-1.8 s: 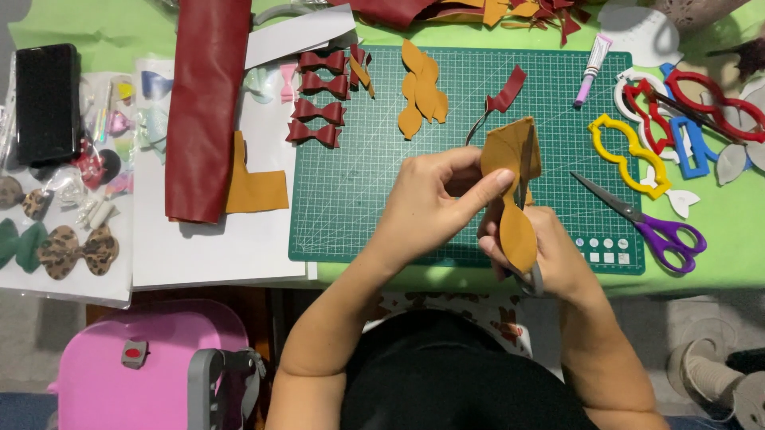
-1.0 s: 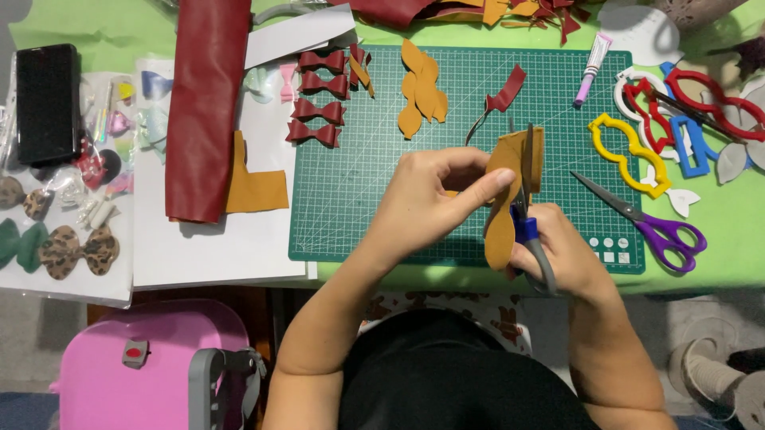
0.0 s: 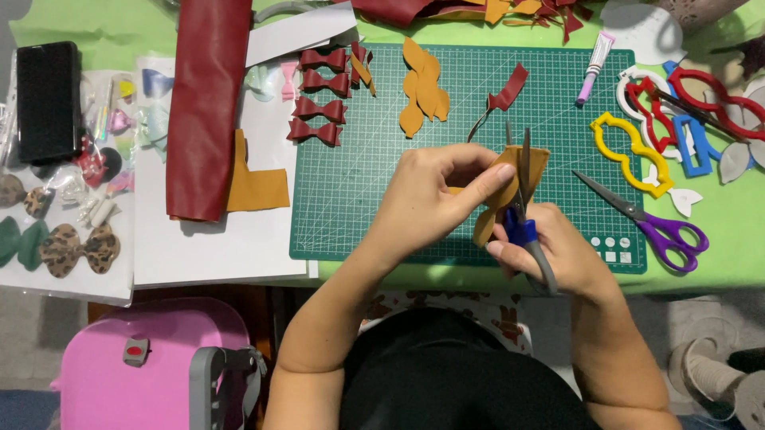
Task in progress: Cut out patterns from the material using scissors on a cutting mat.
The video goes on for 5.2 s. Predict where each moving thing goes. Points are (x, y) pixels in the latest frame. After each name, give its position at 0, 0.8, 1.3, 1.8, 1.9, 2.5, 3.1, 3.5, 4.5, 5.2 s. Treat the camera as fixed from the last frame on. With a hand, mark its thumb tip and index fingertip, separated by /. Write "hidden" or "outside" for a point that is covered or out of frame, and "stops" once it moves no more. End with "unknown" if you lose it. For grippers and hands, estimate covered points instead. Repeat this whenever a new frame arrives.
blue and grey scissors: (519, 213) (523, 217) (523, 217) (529, 219) (530, 219) (516, 217) (512, 190) (592, 215) (587, 171) (518, 238)
mustard leather bow cutout: (507, 191) (503, 201) (500, 209) (504, 211) (504, 211) (504, 214) (455, 164) (422, 118) stops
left hand: (509, 171)/(512, 176) (509, 184)/(513, 186) (508, 184)/(514, 190) (514, 192)/(508, 206) (516, 192)/(511, 206) (505, 183)/(511, 192) (453, 130)/(454, 138) (504, 156)/(493, 137) (527, 171)/(526, 153) (519, 177)/(513, 173)
right hand: (487, 251)/(500, 259) (492, 250)/(512, 262) (493, 250)/(507, 249) (498, 250)/(517, 253) (499, 250)/(520, 254) (473, 243)/(490, 253) (474, 218)/(486, 225) (542, 231)/(556, 236) (534, 182)/(534, 180) (484, 262)/(492, 252)

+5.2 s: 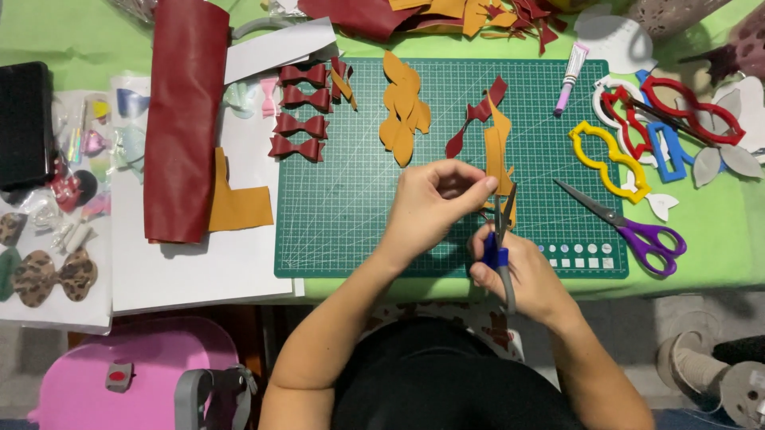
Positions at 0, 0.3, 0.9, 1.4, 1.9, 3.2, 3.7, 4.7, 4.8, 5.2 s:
blue and grey scissors: (498, 242) (497, 234) (499, 235) (501, 239) (499, 241) (501, 239) (504, 237) (504, 232) stops
narrow mustard leather strip: (496, 158) (499, 163) (500, 166) (500, 168) (498, 174) (499, 191) (499, 195) (498, 204) (498, 204) (498, 210)
left hand: (494, 184)/(490, 180) (497, 197)/(492, 190) (496, 198)/(493, 194) (497, 201)/(493, 197) (494, 190)/(491, 186) (499, 189)/(493, 186) (498, 193)/(494, 189) (499, 190)/(496, 184) stops
right hand: (466, 268)/(474, 257) (464, 256)/(474, 257) (463, 257)/(478, 267) (466, 257)/(481, 266) (465, 260)/(475, 264) (465, 258)/(479, 266) (466, 254)/(482, 263) stops

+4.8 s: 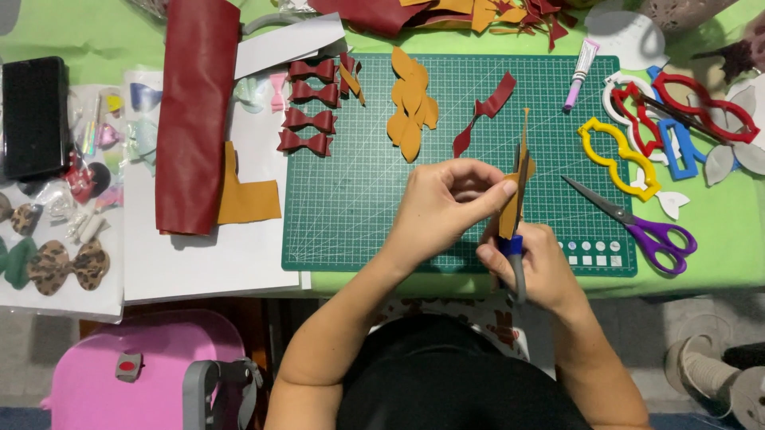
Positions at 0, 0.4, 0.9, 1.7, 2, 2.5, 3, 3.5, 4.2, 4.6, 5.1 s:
blue and grey scissors: (514, 232) (516, 227) (516, 228) (509, 243) (513, 229) (513, 224) (515, 224) (518, 225) (535, 186) (541, 189) (501, 248)
narrow mustard leather strip: (509, 203) (508, 210) (508, 211) (473, 175) (473, 188) (478, 190) (481, 191) (481, 197) (484, 195) (487, 186) (488, 173)
left hand: (511, 188)/(508, 184) (513, 189)/(511, 185) (513, 192)/(511, 187) (489, 164)/(491, 162) (494, 180)/(494, 178) (502, 191)/(502, 191) (504, 189)/(504, 190) (512, 200)/(512, 201) (497, 228)/(492, 185) (487, 207)/(481, 174) (489, 197)/(488, 195)
right hand: (476, 246)/(492, 262) (474, 250)/(494, 264) (477, 236)/(493, 256) (485, 274)/(499, 277) (488, 261)/(500, 264) (483, 252)/(495, 256) (485, 249)/(499, 262) (489, 251)/(502, 263) (489, 208)/(495, 195) (499, 204)/(498, 202) (472, 275)/(479, 262)

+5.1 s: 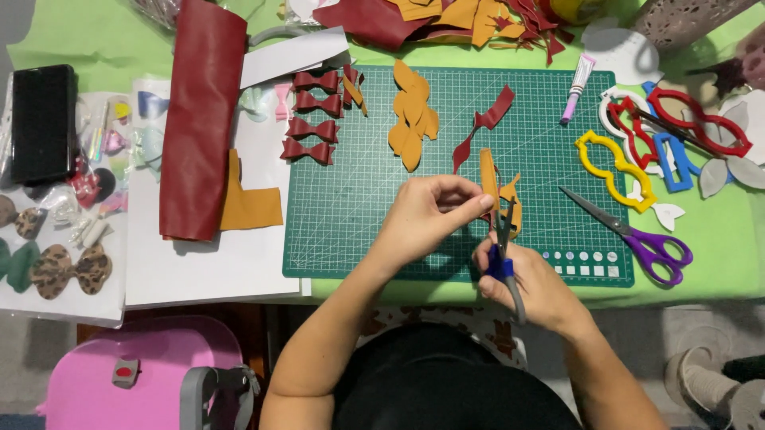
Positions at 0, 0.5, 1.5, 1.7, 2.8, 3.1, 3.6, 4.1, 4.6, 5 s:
blue and grey scissors: (501, 253) (501, 244) (505, 246) (506, 247) (508, 246) (508, 247) (508, 246) stops
narrow mustard leather strip: (489, 179) (495, 183) (497, 186) (498, 188) (503, 199) (504, 199) (504, 203) (503, 209) (503, 214) (502, 216)
left hand: (490, 202)/(489, 201) (494, 209)/(491, 206) (499, 215)/(496, 211) (497, 214)/(495, 212) (497, 209)/(497, 204) (498, 210)/(497, 205) (501, 198)/(498, 193) stops
right hand: (472, 280)/(479, 267) (472, 265)/(485, 264) (474, 270)/(490, 272) (475, 270)/(489, 274) (474, 273)/(490, 273) (476, 270)/(489, 270) (474, 271)/(487, 272) (476, 262)/(490, 267) (473, 267)/(487, 271) (475, 257)/(488, 264)

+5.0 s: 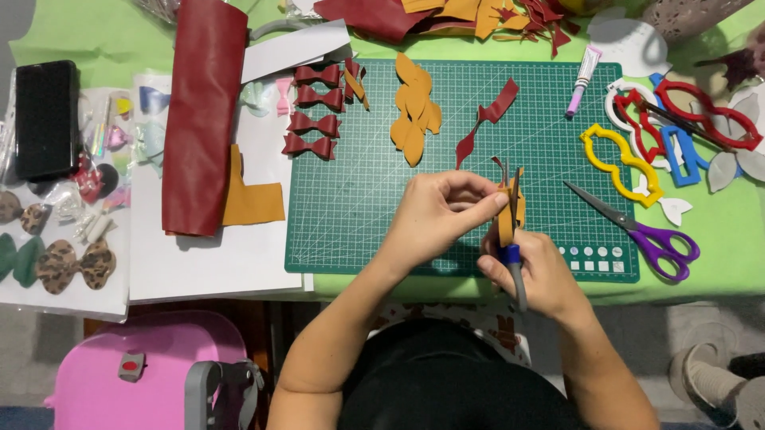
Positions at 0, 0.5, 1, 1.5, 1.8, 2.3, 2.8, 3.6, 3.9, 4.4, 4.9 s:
blue and grey scissors: (512, 239) (506, 235) (498, 223) (502, 223) (530, 233) (558, 243) (577, 223) (559, 185) (539, 231) (510, 268) (512, 268)
narrow mustard leather strip: (504, 217) (500, 219) (488, 210) (489, 213) (438, 160) (399, 125) (363, 93) stops
red leather scrap with mustard backing: (501, 102) (501, 102) (501, 102) (501, 102) (501, 102) (501, 102) (528, 104) (512, 193) (495, 194) (506, 208) (509, 217)
left hand: (503, 201)/(501, 196) (498, 204)/(496, 199) (487, 195)/(486, 193) (490, 203)/(490, 198) (440, 142)/(437, 138) (406, 56)/(401, 47) (509, 117)/(496, 112) (509, 221)/(504, 211) (498, 214)/(493, 209) (504, 229)/(498, 222) (507, 237)/(502, 228)
right hand: (477, 257)/(490, 264) (474, 253)/(490, 270) (472, 244)/(486, 263) (478, 241)/(494, 263) (522, 253)/(508, 266) (545, 270)/(530, 271) (547, 241)/(532, 242) (507, 202)/(512, 193) (493, 258)/(496, 256) (478, 291)/(487, 288) (479, 292)/(490, 290)

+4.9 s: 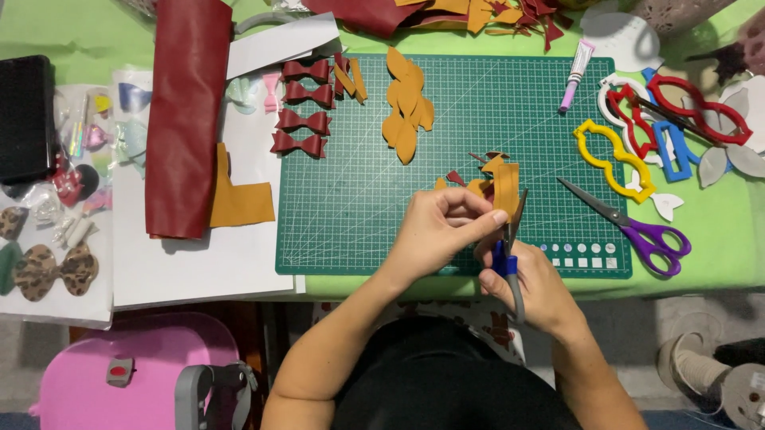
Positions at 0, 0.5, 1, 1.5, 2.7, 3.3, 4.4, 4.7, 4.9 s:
blue and grey scissors: (506, 251) (507, 250) (507, 251) (506, 249) (504, 247) (505, 246) (511, 232) (537, 212) (586, 191)
red leather scrap with mustard backing: (504, 191) (505, 193) (506, 193) (503, 197) (500, 201) (499, 201) (498, 204) (482, 182) (468, 202)
left hand: (501, 218)/(496, 210) (501, 219)/(496, 213) (501, 221)/(495, 215) (501, 204)/(497, 199) (501, 204)/(493, 200) (500, 207)/(492, 206) (498, 206)/(489, 206) (492, 186)/(489, 184) (490, 206)/(489, 199)
right hand: (474, 275)/(484, 274) (474, 275)/(488, 279) (476, 273)/(489, 277) (470, 272)/(485, 277) (471, 269)/(487, 275) (475, 267)/(491, 277) (477, 249)/(495, 268) (514, 227)/(509, 242) (515, 205)/(529, 184)

